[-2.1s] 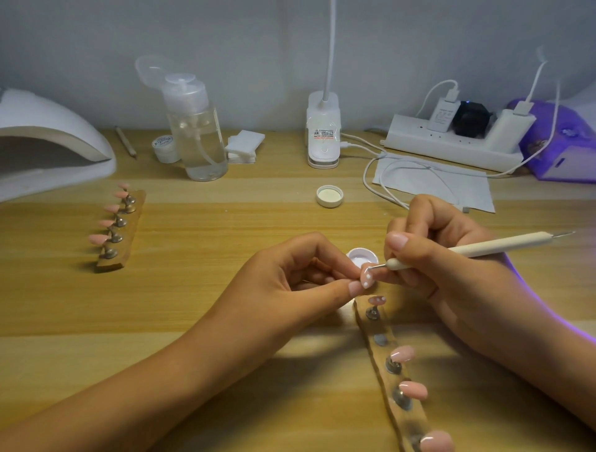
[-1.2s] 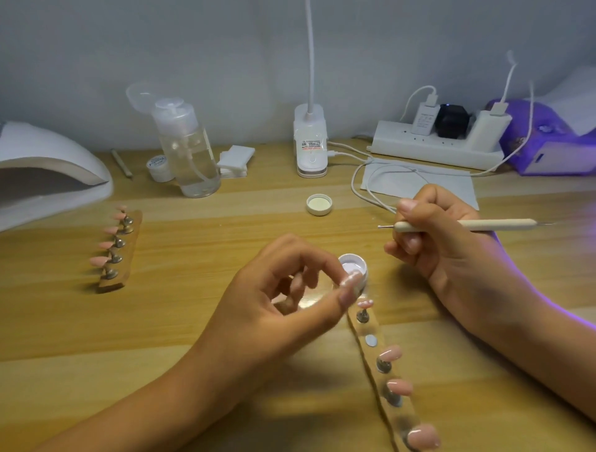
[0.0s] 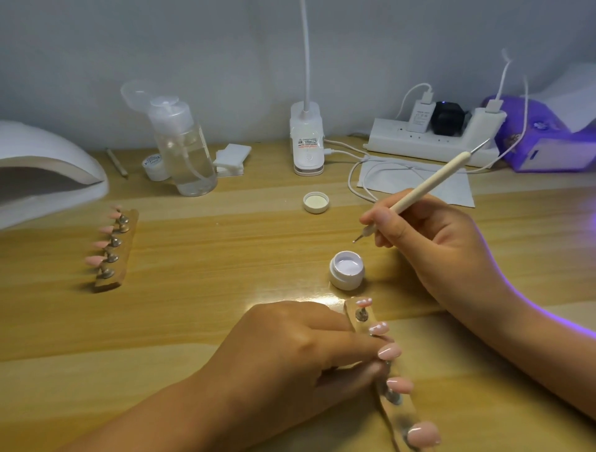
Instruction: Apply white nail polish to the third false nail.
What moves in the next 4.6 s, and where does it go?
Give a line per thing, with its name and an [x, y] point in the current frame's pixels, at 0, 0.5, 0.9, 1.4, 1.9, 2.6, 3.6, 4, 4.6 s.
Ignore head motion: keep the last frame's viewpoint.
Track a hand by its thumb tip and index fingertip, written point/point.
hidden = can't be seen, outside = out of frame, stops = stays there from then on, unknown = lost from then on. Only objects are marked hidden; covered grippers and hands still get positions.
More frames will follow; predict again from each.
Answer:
cream double-ended dotting tool: [419, 192] [402, 210] [389, 216] [428, 196] [445, 243] [441, 247] [439, 248] [445, 233] [418, 225]
pink false nail on metal stand: [389, 353] [353, 269] [314, 233] [332, 252] [347, 271] [347, 275] [345, 275] [346, 271] [329, 248]
left hand: [384, 353]/[394, 351] [357, 290]/[377, 276] [318, 252]/[317, 249] [331, 270]/[339, 258] [354, 288]/[356, 281] [352, 288]/[350, 284] [348, 289]/[348, 284] [355, 289]/[348, 283] [332, 264]/[337, 257]
right hand: [376, 212]/[362, 218] [352, 238]/[352, 244] [353, 245]/[345, 249] [378, 215]/[376, 217] [382, 231]/[413, 248] [378, 239]/[409, 250] [379, 241]/[410, 250] [399, 205]/[403, 220] [367, 232]/[360, 249]

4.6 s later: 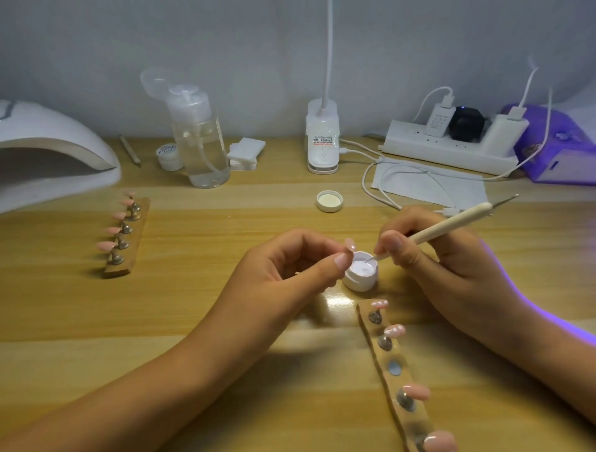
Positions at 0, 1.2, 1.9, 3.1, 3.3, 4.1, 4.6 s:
cream double-ended dotting tool: [441, 228] [474, 251] [470, 252] [471, 247] [470, 245] [465, 247] [464, 248]
pink false nail on metal stand: [349, 247] [367, 274] [368, 277] stops
left hand: [351, 263]/[356, 257] [368, 288]/[370, 288] [367, 290]/[368, 291] [368, 293]/[372, 290] [368, 295]/[372, 288] [371, 295]/[373, 284] [366, 292]/[372, 284]
right hand: [387, 233]/[377, 250] [405, 240]/[433, 255] [400, 241]/[427, 251] [395, 234]/[434, 251] [390, 235]/[434, 247] [396, 243]/[424, 251] [392, 244]/[423, 250]

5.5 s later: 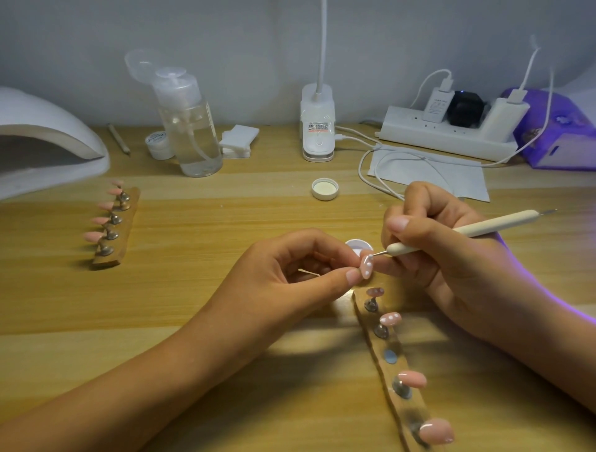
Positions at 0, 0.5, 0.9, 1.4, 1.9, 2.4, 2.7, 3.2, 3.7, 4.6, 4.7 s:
cream double-ended dotting tool: [463, 232] [472, 218] [477, 211] [485, 209] [438, 194] [418, 210] [414, 208] [411, 210] [475, 195] [466, 233] [465, 234]
pink false nail on metal stand: [366, 267] [367, 265] [408, 339] [402, 348] stops
pink false nail on metal stand: [410, 381] [410, 381] [410, 381] [410, 381] [410, 381] [426, 402] [358, 246] [333, 225] [360, 250] [365, 255] [364, 255]
left hand: [361, 281]/[369, 273] [366, 281]/[367, 269] [406, 314]/[391, 316] [396, 340]/[386, 345] [400, 383]/[414, 365] [399, 382]/[420, 370] [367, 280]/[376, 269] [341, 253]/[344, 235] [352, 269]/[363, 260] [361, 274]/[363, 268] [360, 275]/[363, 269]
right hand: [382, 229]/[420, 238] [406, 194]/[430, 217] [418, 183]/[437, 207] [425, 164]/[427, 195] [390, 211]/[373, 219] [375, 226]/[367, 240] [374, 227]/[364, 241] [373, 228]/[362, 241] [405, 201]/[431, 200] [390, 228]/[433, 237] [382, 234]/[431, 238]

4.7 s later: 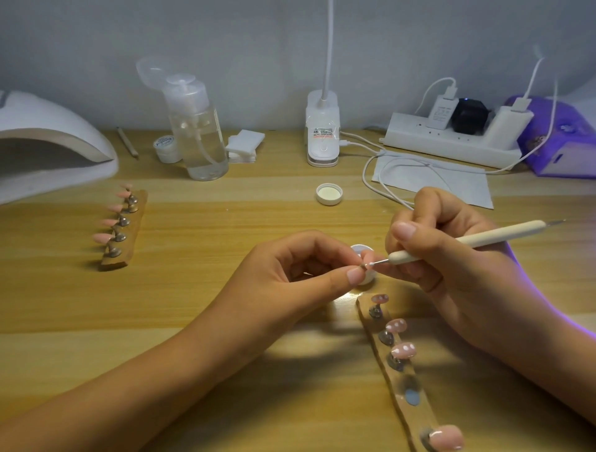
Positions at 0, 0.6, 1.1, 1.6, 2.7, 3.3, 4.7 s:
cream double-ended dotting tool: [468, 241] [465, 242] [443, 198] [415, 214] [468, 245] [465, 246] [470, 227]
pink false nail on metal stand: [368, 261] [367, 261] [348, 240] [340, 231] [365, 264] [364, 264] [370, 271]
left hand: [363, 281]/[367, 275] [364, 280]/[370, 273] [356, 261]/[361, 249] [344, 248]/[352, 234] [368, 283]/[372, 275] [369, 283]/[373, 278] [368, 286]/[371, 283]
right hand: [386, 240]/[434, 245] [384, 242]/[434, 245] [398, 208]/[382, 214] [376, 231]/[364, 241] [402, 234]/[434, 247] [390, 240]/[432, 249] [446, 196]/[421, 215]

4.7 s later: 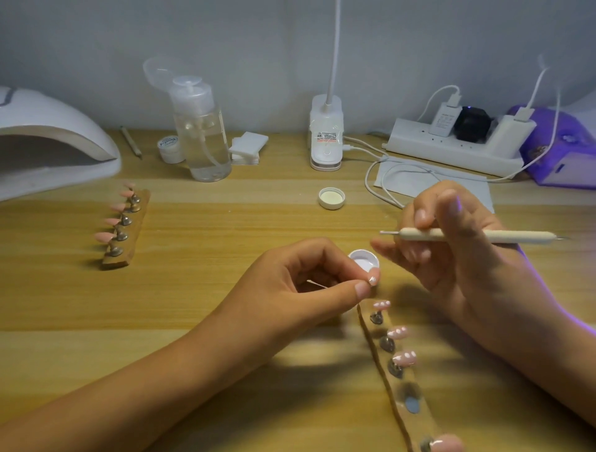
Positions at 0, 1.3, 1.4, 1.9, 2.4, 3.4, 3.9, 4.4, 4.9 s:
cream double-ended dotting tool: [475, 236] [434, 218] [450, 210] [482, 243] [473, 248] [471, 250] [471, 250] [470, 250] [475, 211]
pink false nail on metal stand: [373, 277] [348, 243] [349, 244] [367, 267] [368, 267] [368, 268] [368, 267] [368, 268] [362, 262]
left hand: [371, 292]/[374, 289] [358, 265]/[355, 254] [352, 263]/[354, 255] [368, 285]/[372, 278] [368, 284]/[371, 280] [369, 287]/[374, 279] [366, 286]/[371, 279] [369, 285]/[372, 281] [360, 278]/[367, 271]
right hand: [452, 204]/[425, 222] [377, 235]/[378, 243] [390, 226]/[396, 226] [414, 211]/[435, 233] [397, 236]/[443, 251] [406, 239]/[438, 253] [407, 238]/[436, 251] [397, 249]/[438, 253] [425, 210]/[414, 207]

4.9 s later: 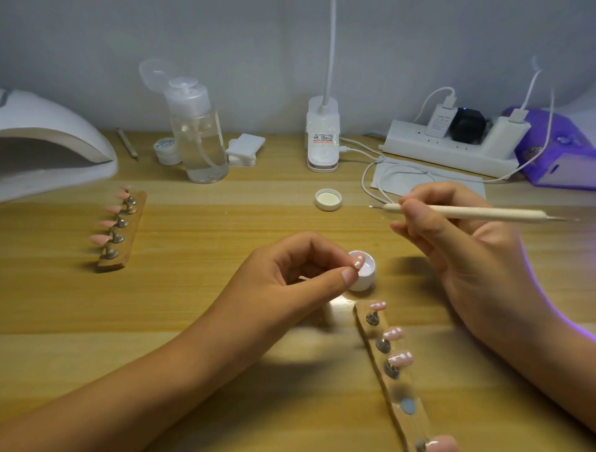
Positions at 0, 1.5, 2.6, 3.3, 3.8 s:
cream double-ended dotting tool: [468, 212] [472, 248] [466, 252] [467, 252] [466, 245]
pink false nail on metal stand: [358, 263] [362, 269] [363, 273] [364, 272] [368, 277]
left hand: [356, 279]/[362, 272] [364, 285]/[364, 275] [363, 287]/[366, 279] [364, 287]/[367, 279] [367, 291]/[372, 283]
right hand: [420, 211]/[409, 208] [397, 230]/[433, 249] [399, 243]/[426, 254] [389, 245]/[426, 253] [388, 232]/[423, 247]

